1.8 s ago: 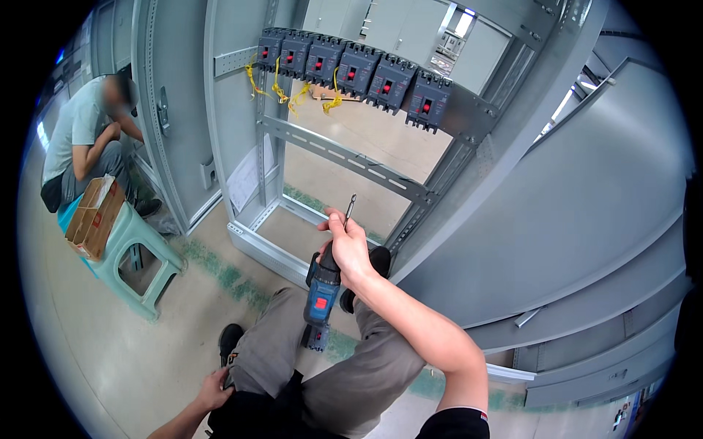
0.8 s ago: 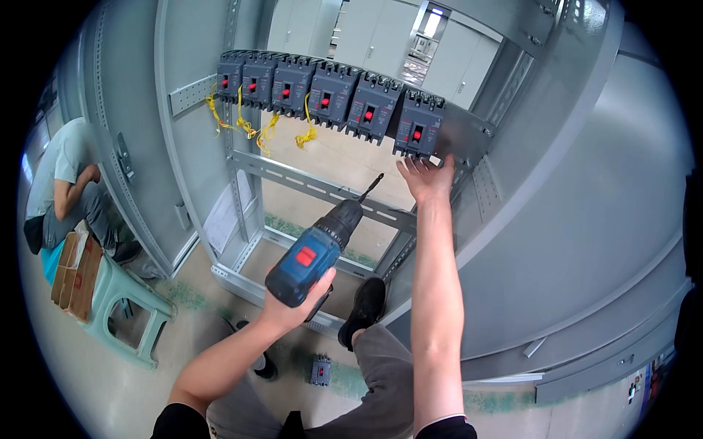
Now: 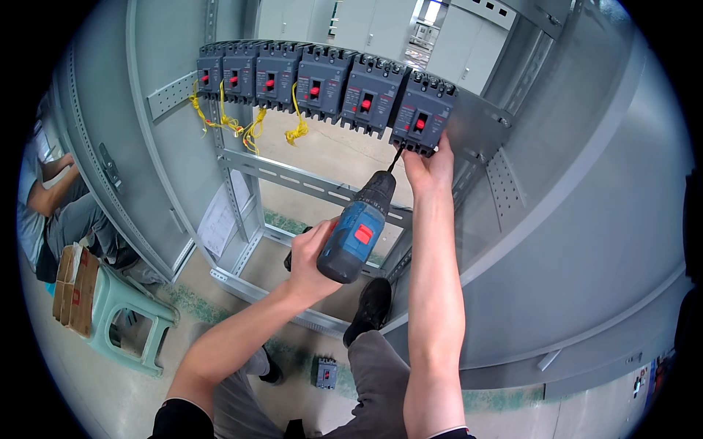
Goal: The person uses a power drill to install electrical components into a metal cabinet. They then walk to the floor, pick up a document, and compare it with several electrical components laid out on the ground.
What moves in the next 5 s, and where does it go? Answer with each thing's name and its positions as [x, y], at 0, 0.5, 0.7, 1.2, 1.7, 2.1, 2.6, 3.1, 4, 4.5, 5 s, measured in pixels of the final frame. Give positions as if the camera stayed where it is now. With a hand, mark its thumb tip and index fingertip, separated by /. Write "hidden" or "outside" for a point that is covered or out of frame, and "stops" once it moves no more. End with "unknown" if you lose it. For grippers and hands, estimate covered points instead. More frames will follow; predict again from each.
blue and black cordless drill: [356, 234] [371, 237] [370, 234] [376, 231] [373, 228] [405, 184] [434, 170] [425, 155] [199, 346] stops
gray circuit breaker with red switch: [326, 373] [326, 373] [326, 373] [326, 373] [326, 373] [326, 373] [326, 373] [326, 373] [326, 373] [329, 376] [313, 353]
left hand: [357, 249]/[349, 235] [363, 252]/[357, 228] [364, 249]/[357, 226] [369, 250]/[362, 226] [384, 258]/[377, 240] [404, 203]/[398, 194] [417, 202]/[409, 181] [441, 195]/[421, 179] [181, 328]/[202, 330] [176, 331]/[194, 333] [184, 329]/[203, 331]
right hand: [444, 129]/[428, 116] [443, 127]/[427, 116] [443, 126]/[429, 114] [443, 128]/[429, 116] [443, 129]/[426, 118] [464, 105]/[464, 103] [460, 81]/[454, 87] [460, 81]/[454, 89] [338, 390]/[334, 391] [343, 385]/[326, 382] [323, 364]/[310, 361]

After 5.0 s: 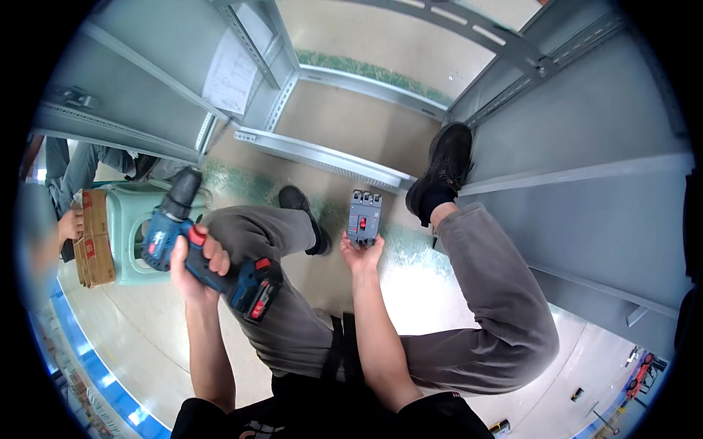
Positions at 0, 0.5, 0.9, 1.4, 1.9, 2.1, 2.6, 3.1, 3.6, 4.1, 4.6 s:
blue and black cordless drill: [196, 250] [204, 238] [201, 224] hidden hidden hidden hidden hidden hidden hidden hidden
gray circuit breaker with red switch: [364, 217] [550, 56] hidden hidden hidden hidden hidden hidden hidden hidden hidden
left hand: [176, 238]/[202, 230] [195, 225]/[214, 224] [209, 220]/[225, 206] unknown
right hand: [375, 232]/[360, 228] [539, 109]/[482, 74] unknown

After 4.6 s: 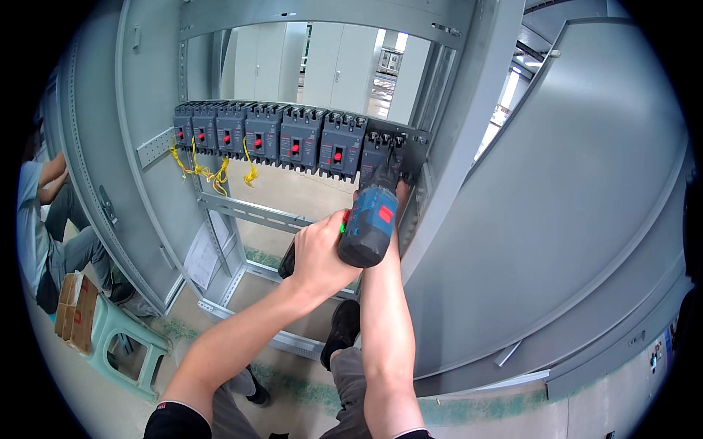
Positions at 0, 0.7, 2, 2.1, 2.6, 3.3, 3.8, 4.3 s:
blue and black cordless drill: [369, 222] [383, 204] [343, 255] [343, 255] [338, 256] [347, 255] [368, 256] [358, 254]
gray circuit breaker with red switch: [381, 154] [390, 140] [386, 158] [386, 158] [384, 157] [386, 157] [395, 155] [388, 157]
left hand: [360, 241]/[356, 219] [372, 228]/[365, 213] [342, 272]/[335, 262] [342, 271]/[335, 261] [338, 271]/[331, 262] [341, 271]/[335, 254] [362, 272]/[346, 257] [359, 272]/[346, 253]
right hand: [400, 180]/[377, 172] [391, 172]/[379, 173] [403, 173]/[384, 166] [403, 173]/[384, 166] [401, 170]/[383, 165] [403, 169]/[384, 162] [408, 166]/[393, 159] [406, 171]/[381, 166]

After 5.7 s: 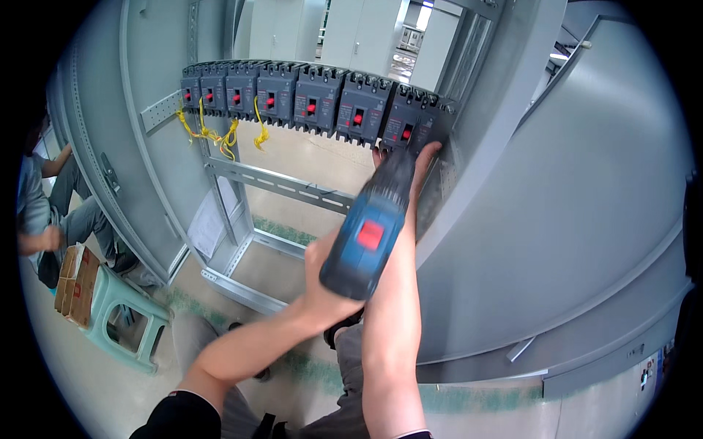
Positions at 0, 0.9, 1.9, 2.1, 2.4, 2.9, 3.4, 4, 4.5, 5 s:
blue and black cordless drill: [366, 236] [416, 168] [379, 391] [412, 421] [378, 432] outside [340, 410] [332, 358] [327, 347] [324, 345]
left hand: [382, 249]/[376, 238] [414, 197]/[396, 184] [330, 375]/[323, 348] [287, 350]/[292, 336] [203, 315]/[201, 312] [200, 310]/[197, 310] [199, 316]/[198, 313] [163, 349]/[161, 347] [170, 377]/[164, 368] [152, 391]/[152, 386]
right hand: [435, 144]/[406, 131] [433, 152]/[403, 143] [353, 426]/[343, 329] outside/[408, 433] [375, 416]/[374, 418] outside [347, 414]/[350, 416] [313, 354]/[319, 352] [316, 345]/[325, 338] [302, 344]/[312, 336]

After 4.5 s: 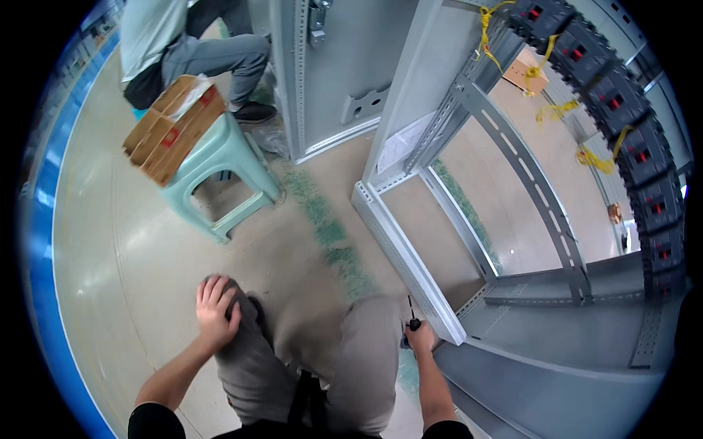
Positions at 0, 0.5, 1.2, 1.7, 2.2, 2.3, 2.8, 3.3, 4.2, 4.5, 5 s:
left hand: [234, 306]/[233, 292] [198, 305]/[201, 298] [103, 290]/[106, 290] [121, 348]/[131, 345] [112, 390]/[115, 385] [115, 394]/[118, 389] outside/[187, 438] outside outside outside outside
right hand: [407, 328]/[419, 326] [403, 329]/[417, 327] outside outside outside unknown

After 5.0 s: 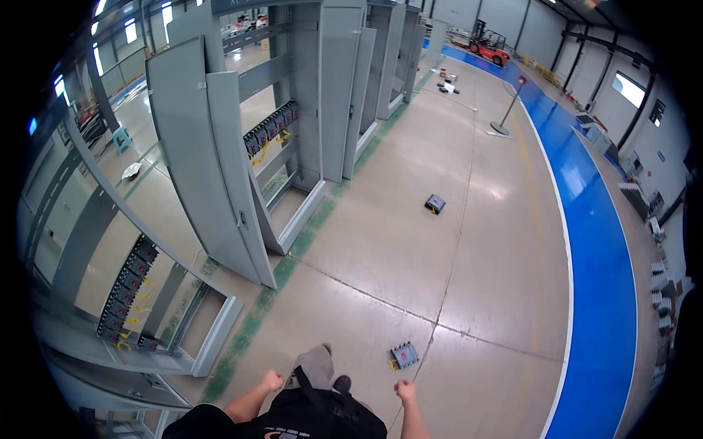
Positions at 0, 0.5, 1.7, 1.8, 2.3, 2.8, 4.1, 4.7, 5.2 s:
left hand: [284, 378]/[283, 381] [318, 283]/[312, 286] [388, 162]/[383, 164] [391, 143]/[388, 146] [412, 120]/[410, 123] [409, 107]/[408, 109] [431, 80]/[429, 82] [442, 75]/[441, 76] [448, 76]/[448, 78]
right hand: [398, 384]/[396, 384] [423, 315]/[420, 318] [458, 181]/[456, 185] [458, 184]/[456, 187] [457, 149]/[456, 151] [455, 108]/[455, 111] [465, 92]/[465, 94] [470, 87]/[469, 88] [474, 79]/[474, 81]

